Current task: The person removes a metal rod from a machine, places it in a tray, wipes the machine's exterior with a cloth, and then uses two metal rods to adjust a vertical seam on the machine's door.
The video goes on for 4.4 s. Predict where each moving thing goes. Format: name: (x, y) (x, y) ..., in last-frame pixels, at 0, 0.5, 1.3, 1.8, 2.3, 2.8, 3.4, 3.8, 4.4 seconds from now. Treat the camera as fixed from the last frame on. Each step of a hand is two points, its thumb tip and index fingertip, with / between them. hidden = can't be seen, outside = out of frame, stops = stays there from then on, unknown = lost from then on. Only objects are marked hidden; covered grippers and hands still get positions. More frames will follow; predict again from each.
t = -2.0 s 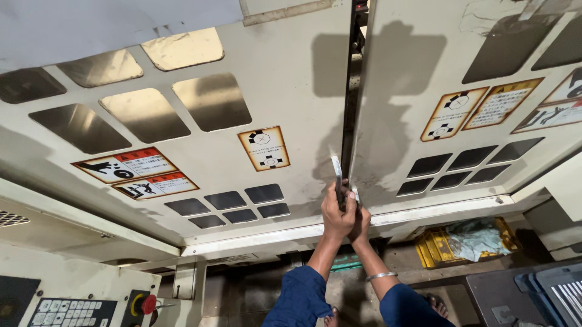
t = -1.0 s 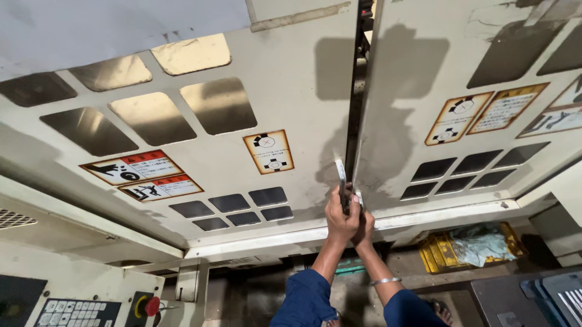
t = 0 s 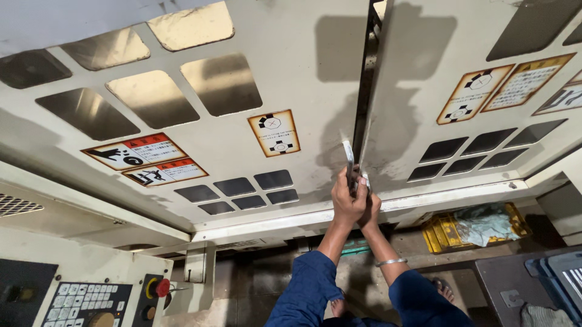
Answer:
right hand: (354, 183)/(355, 176) (355, 184)/(354, 175) (349, 187)/(353, 176) (347, 190)/(349, 184) (349, 190)/(349, 187) (352, 188)/(351, 184) (368, 175)/(351, 174) (363, 172)/(347, 179) (363, 173)/(350, 185)

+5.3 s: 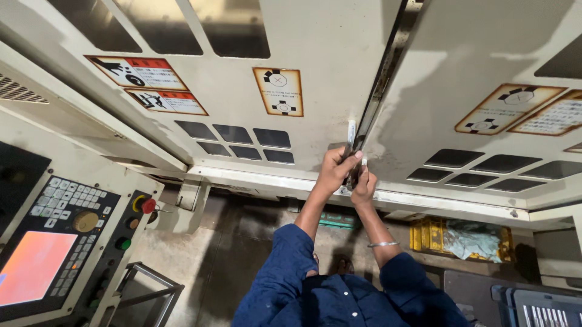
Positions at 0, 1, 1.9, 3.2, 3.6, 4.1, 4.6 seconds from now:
left hand: (359, 154)/(355, 166) (345, 156)/(354, 163) (352, 159)/(358, 160) (349, 156)/(353, 155) stops

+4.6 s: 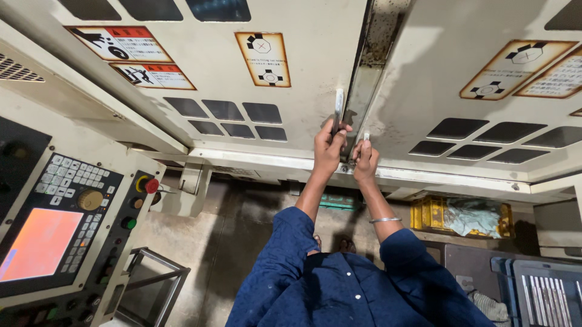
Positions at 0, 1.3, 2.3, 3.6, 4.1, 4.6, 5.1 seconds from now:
cream sliding machine door with yellow caution labels: (514, 70) (517, 73) (524, 77) (529, 76) (522, 78) stops
right hand: (369, 137)/(356, 153) (371, 139)/(356, 155) (375, 140)/(359, 157) (353, 148)/(361, 159) stops

